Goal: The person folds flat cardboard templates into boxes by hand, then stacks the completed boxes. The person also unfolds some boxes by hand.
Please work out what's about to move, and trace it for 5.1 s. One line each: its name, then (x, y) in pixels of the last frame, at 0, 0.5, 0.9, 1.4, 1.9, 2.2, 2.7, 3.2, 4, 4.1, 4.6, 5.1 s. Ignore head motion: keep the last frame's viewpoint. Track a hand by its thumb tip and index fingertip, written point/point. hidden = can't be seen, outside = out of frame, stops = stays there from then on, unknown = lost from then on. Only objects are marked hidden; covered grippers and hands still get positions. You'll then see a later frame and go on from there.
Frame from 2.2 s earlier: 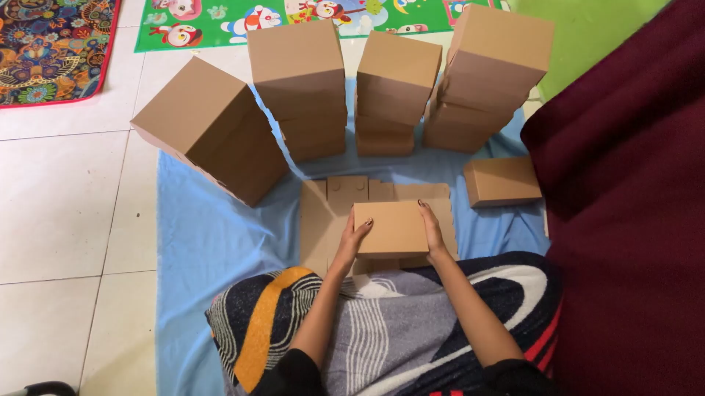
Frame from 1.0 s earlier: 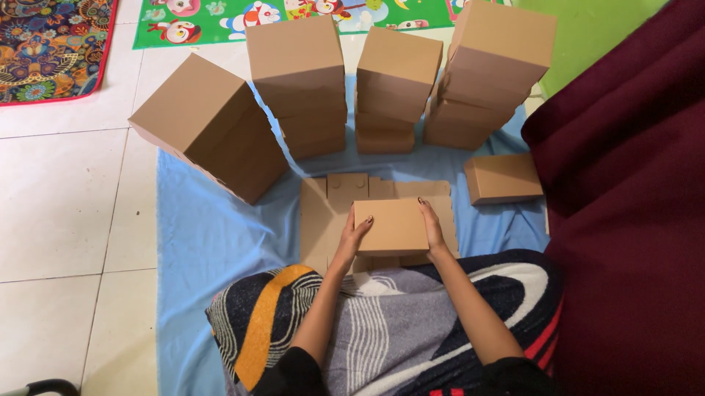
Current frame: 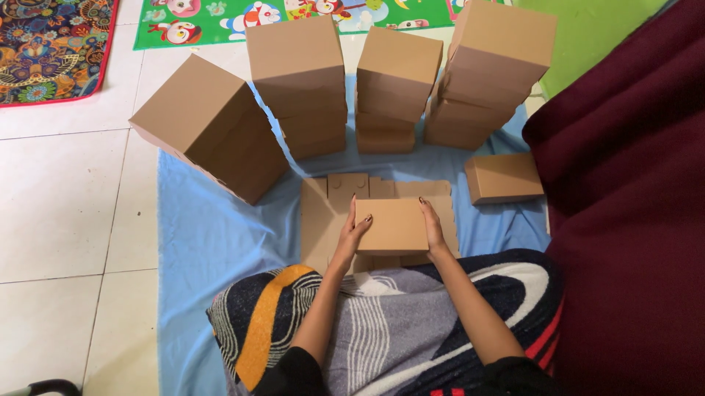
small folded cardboard box: (392, 225) (392, 225) (378, 214) (395, 204) (390, 205) stops
left hand: (371, 216)/(353, 195) (370, 217)/(352, 196) (356, 209)/(337, 194) (376, 218)/(360, 202) (375, 219)/(352, 196) (370, 216)/(360, 205) (361, 214)/(360, 213) (363, 212)/(363, 214) (365, 206)/(356, 232) stops
right hand: (422, 199)/(417, 205) (421, 200)/(415, 202) (400, 213)/(407, 193) (423, 197)/(427, 183) (420, 199)/(420, 188) (414, 202)/(419, 188) (408, 208)/(417, 184) (410, 205)/(418, 186) stops

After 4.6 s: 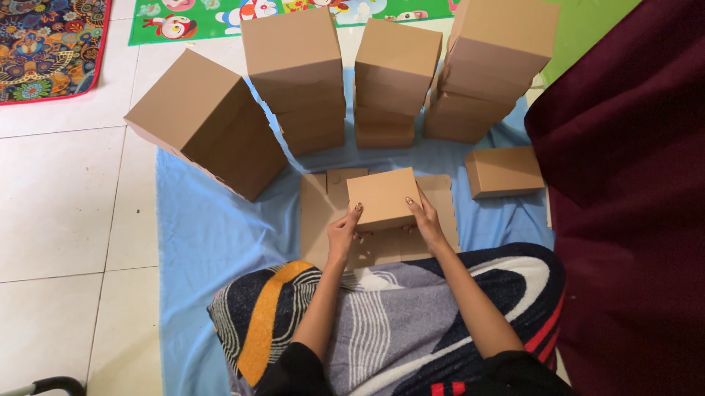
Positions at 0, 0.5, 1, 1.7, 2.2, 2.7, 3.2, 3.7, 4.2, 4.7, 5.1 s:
small folded cardboard box: (384, 199) (386, 198) (388, 197) (395, 192) (397, 192) (399, 205) (512, 180) (516, 173) (516, 167) (526, 161) (503, 168)
left hand: (363, 206)/(356, 229) (361, 207)/(355, 230) (357, 205)/(355, 235) (351, 233)/(312, 219) (353, 240)/(317, 217) (354, 240)/(313, 216) (354, 244)/(315, 223) (349, 239)/(316, 220) (358, 246)/(322, 221) (358, 247)/(321, 221) (371, 258)/(339, 229)
right hand: (410, 198)/(416, 184) (410, 198)/(416, 185) (411, 198)/(417, 185) (424, 193)/(424, 183) (426, 191)/(423, 180) (424, 199)/(419, 186) (546, 188)/(546, 181) (545, 183)/(553, 199) (521, 173)/(536, 190) (529, 169)/(542, 184) (479, 205)/(496, 202)

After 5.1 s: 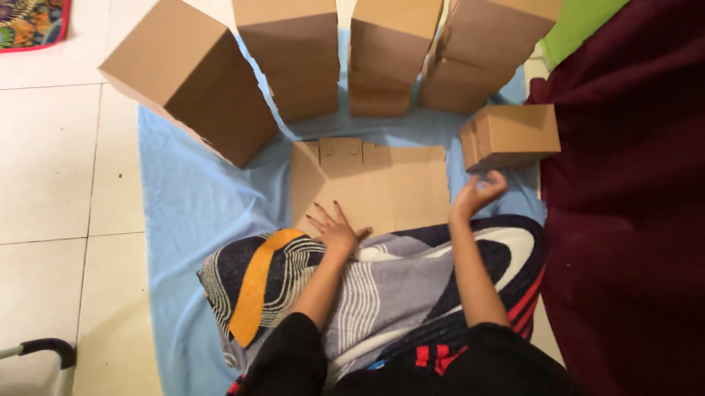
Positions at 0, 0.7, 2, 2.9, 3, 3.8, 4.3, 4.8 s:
scalloped cardboard box template: (370, 190) (370, 190) (350, 180) (358, 179) (356, 177) (340, 176) (336, 169) (338, 162)
left hand: (367, 231)/(335, 203) (385, 257)/(383, 254) (377, 242)/(371, 240) (300, 193)/(298, 192) (303, 193)/(297, 193) (305, 200)/(297, 172) (287, 195)/(282, 175) (285, 195)/(280, 177)
right hand: (473, 177)/(490, 173) (382, 231)/(379, 208) (391, 187)/(385, 185) (392, 189)/(393, 190) (399, 184)/(399, 184) (409, 179)/(409, 183) (384, 189)/(389, 181) (426, 173)/(417, 173)

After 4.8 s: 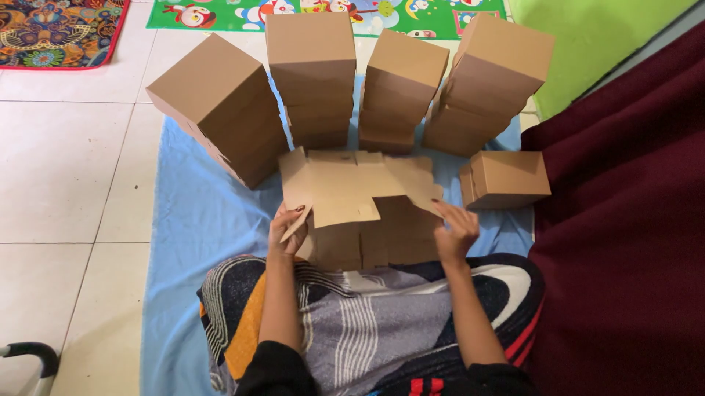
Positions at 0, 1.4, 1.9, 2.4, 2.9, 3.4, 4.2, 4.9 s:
scalloped cardboard box template: (363, 186) (392, 195) (398, 199) (400, 200) (398, 201) (398, 204) (397, 200) (374, 197)
left hand: (299, 211)/(297, 194) (333, 235)/(324, 200) (330, 213)/(311, 194) (328, 210)/(320, 193) (334, 199)/(326, 177) (337, 202)/(323, 194) (326, 200)/(328, 195) (325, 209)/(322, 203)
right hand: (437, 207)/(430, 206) (454, 207)/(475, 186) (461, 214)/(478, 190) (466, 217)/(482, 193) (467, 218)/(479, 191) (461, 217)/(475, 190) (467, 199)/(469, 190) (417, 196)/(445, 169)

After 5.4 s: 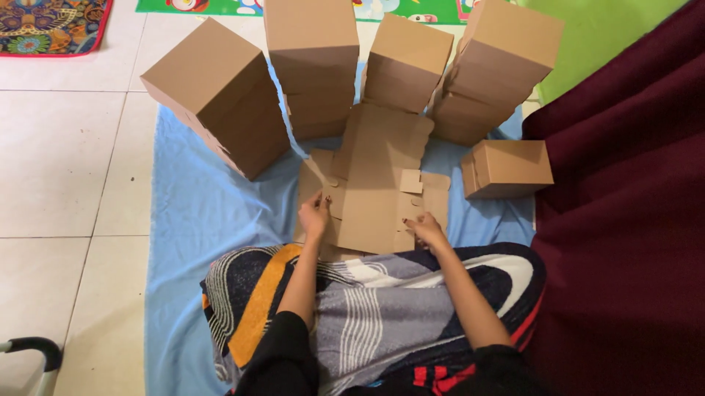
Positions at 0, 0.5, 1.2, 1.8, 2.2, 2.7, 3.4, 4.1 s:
left hand: (326, 201)/(321, 193) (322, 198)/(315, 189) (394, 232)/(396, 228) (383, 227)/(389, 216) (381, 231)/(389, 215) (384, 230)/(391, 219) stops
right hand: (407, 225)/(418, 220) (409, 229)/(407, 227) (408, 218)/(406, 213) (409, 225)/(409, 222) (398, 226)/(396, 224) stops

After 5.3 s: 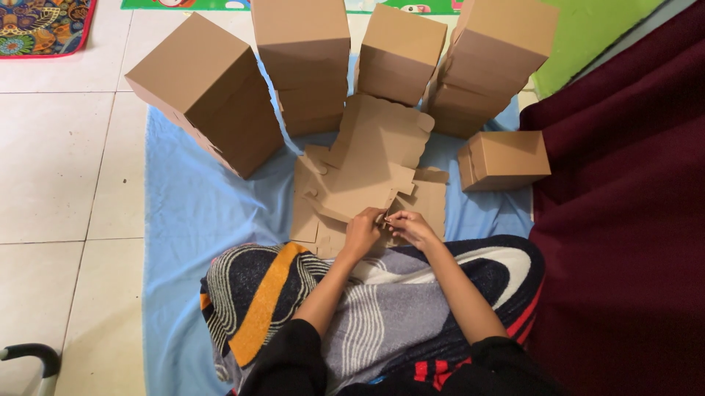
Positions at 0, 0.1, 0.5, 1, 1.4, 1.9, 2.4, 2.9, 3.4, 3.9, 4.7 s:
scalloped cardboard box template: (368, 167) (368, 166) (368, 165) (383, 172) (387, 177) (390, 172) stops
left hand: (372, 225)/(387, 213) (373, 225)/(388, 214) (371, 222)/(380, 213) (326, 202)/(329, 200) (347, 210)/(351, 212) (352, 216)/(358, 215) (357, 222)/(363, 214) (365, 221)/(359, 209) (367, 223)/(361, 212) (366, 224)/(363, 212) (376, 225)/(369, 216)
right hand: (389, 221)/(389, 217) (387, 221)/(387, 217) (379, 220)/(384, 221) (420, 204)/(422, 204) (415, 200)/(421, 196) (377, 216)/(376, 217) (386, 215)/(387, 220) (383, 217)/(386, 221) (383, 216)/(386, 221) (383, 219)/(384, 218) (386, 222)/(381, 216)

